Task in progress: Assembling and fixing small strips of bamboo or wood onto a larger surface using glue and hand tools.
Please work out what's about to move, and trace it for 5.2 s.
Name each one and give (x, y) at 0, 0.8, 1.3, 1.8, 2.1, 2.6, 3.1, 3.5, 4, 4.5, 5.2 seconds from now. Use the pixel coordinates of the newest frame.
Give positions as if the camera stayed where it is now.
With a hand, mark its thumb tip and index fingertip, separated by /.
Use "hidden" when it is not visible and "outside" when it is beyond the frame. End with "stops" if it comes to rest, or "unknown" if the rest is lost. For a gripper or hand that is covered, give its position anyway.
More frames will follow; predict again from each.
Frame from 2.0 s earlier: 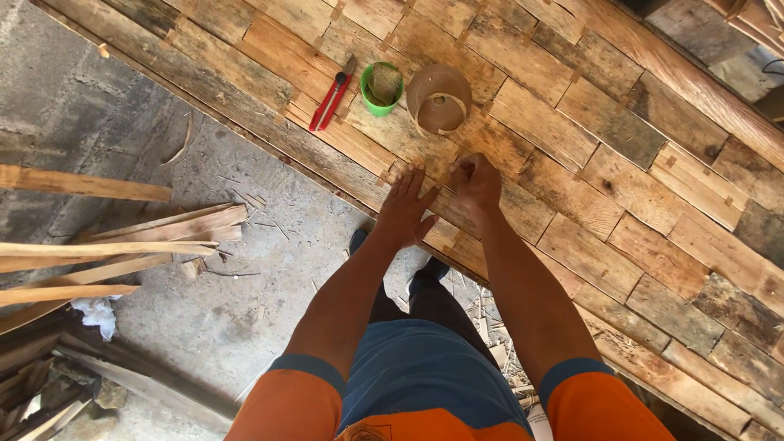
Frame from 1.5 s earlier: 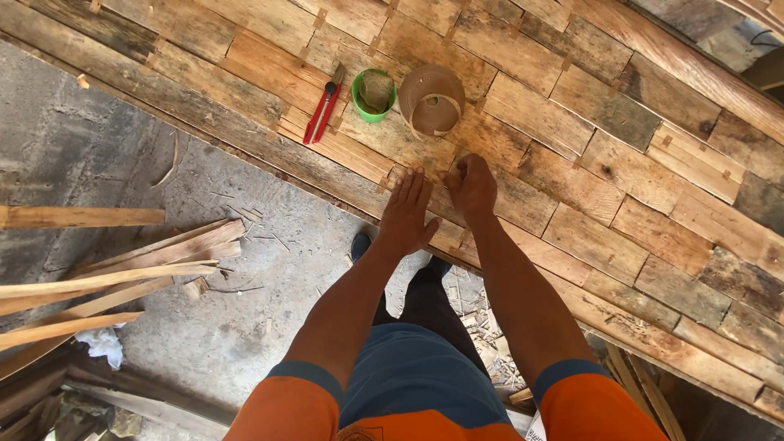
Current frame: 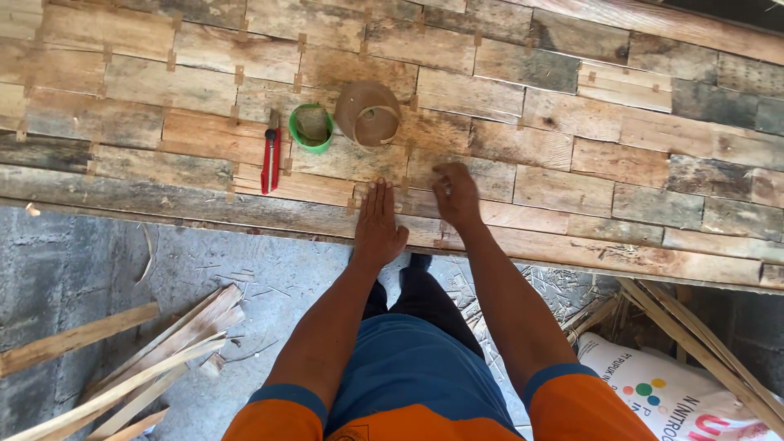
small strip of brown paper tape: hidden (542, 164) (513, 164) (382, 177) (339, 161) (316, 142) (318, 132) stops
left hand: (401, 226)/(386, 184) (405, 223)/(391, 181) (409, 203)/(385, 176) (376, 176)/(381, 175) (329, 158)/(334, 160) (307, 143)/(312, 144) (314, 136)/(293, 137) (321, 130)/(306, 139) (314, 129)/(303, 136) (318, 124)/(306, 138) (315, 131)/(296, 113)
right hand: (432, 185)/(435, 169) (543, 167)/(543, 163) (512, 164)/(513, 160) (386, 175)/(386, 171) (343, 159)/(343, 157) (320, 142)/(322, 139) (323, 129)/(331, 116) (321, 129)/(330, 118) (320, 122)/(331, 111) (323, 127)/(332, 114) (333, 125)/(334, 109)

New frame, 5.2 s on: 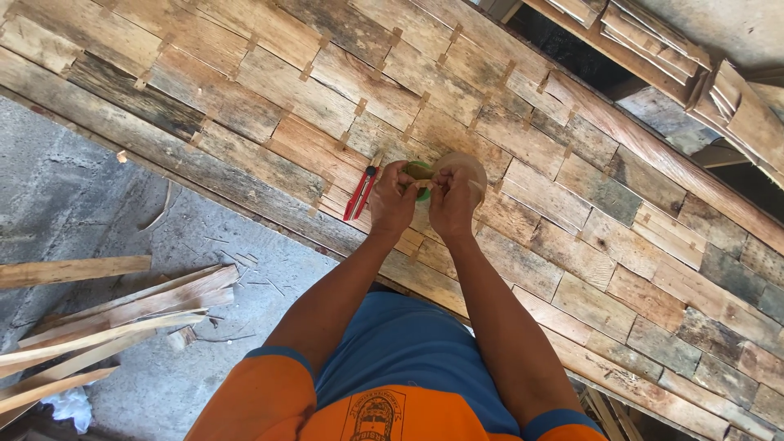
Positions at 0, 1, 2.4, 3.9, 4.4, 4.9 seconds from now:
small strip of brown paper tape: (423, 184) (417, 180) (442, 224) (435, 235) stops
left hand: (417, 184)/(407, 162) (414, 184)/(404, 162) (429, 231)/(414, 209) (442, 271)/(429, 236) stops
right hand: (433, 185)/(442, 173) (422, 177)/(433, 178) (459, 216)/(459, 219) (437, 226)/(440, 225) (430, 227)/(448, 227) (433, 222)/(449, 227)

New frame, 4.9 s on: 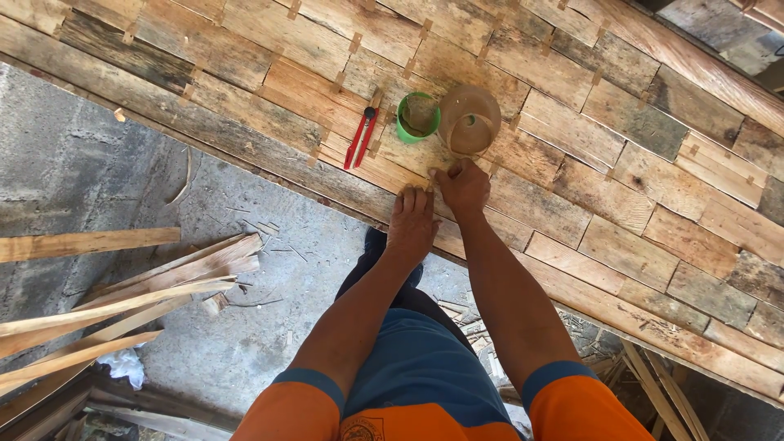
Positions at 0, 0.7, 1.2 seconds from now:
small strip of brown paper tape: (432, 180) (437, 188) (435, 200)
left hand: (441, 223)/(427, 186) (421, 213)/(427, 191) (424, 200)/(424, 184)
right hand: (433, 172)/(452, 177) (443, 195)/(452, 182) (481, 307)/(480, 310)

